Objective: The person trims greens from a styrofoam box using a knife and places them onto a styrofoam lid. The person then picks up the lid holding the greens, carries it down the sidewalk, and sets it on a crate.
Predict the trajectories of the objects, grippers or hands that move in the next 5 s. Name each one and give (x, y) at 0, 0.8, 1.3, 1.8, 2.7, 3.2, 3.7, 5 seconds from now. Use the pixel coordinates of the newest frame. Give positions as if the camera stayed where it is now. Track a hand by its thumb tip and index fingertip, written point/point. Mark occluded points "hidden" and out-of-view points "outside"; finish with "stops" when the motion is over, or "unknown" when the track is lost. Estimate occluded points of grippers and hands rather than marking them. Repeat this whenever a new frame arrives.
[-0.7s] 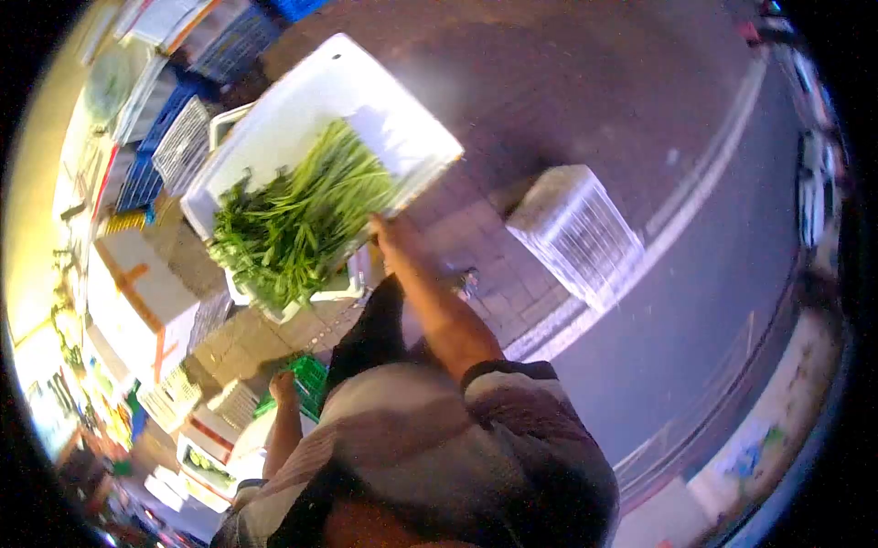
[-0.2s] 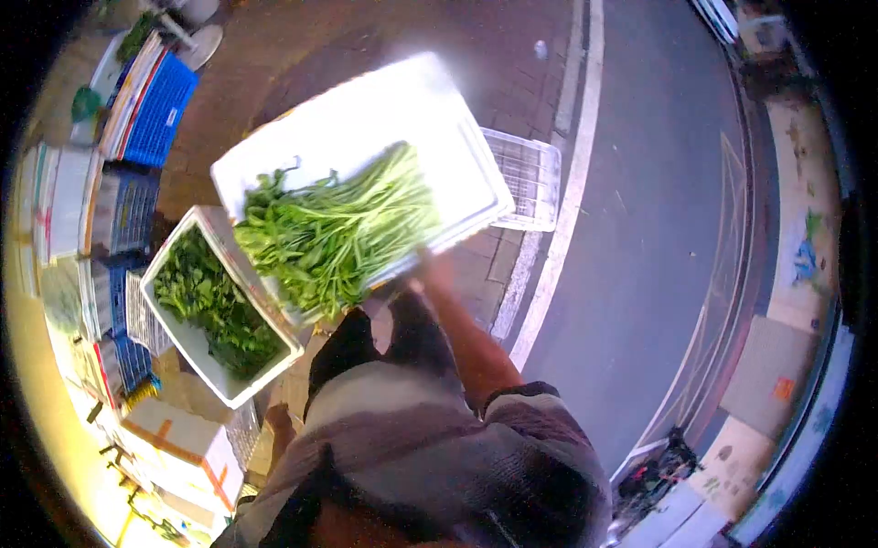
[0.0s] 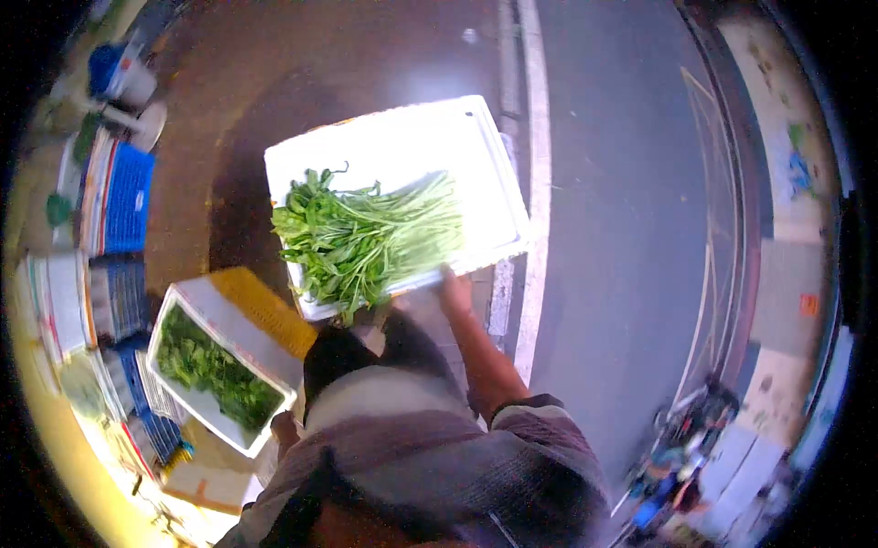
white styrofoam lid with leafy greens: (395, 205) (389, 269) (369, 260) (384, 273) (410, 243) (412, 243) (386, 228) (364, 248)
white cigarette: hidden (158, 268) (159, 258) (167, 234) (257, 354) hidden hidden hidden
left hand: (284, 407)/(287, 407) (158, 252)/(158, 255) (160, 243)/(160, 241) (166, 218)/(166, 218) (243, 343)/(241, 340) (312, 422)/(313, 423) (383, 450)/(385, 455) (392, 426)/(396, 426)
right hand: (461, 258)/(456, 261) (355, 346)/(352, 341) (339, 348)/(333, 336) (345, 348)/(340, 337) (446, 299)/(438, 298) (469, 267)/(462, 269) (426, 195)/(427, 194) (454, 285)/(455, 282)

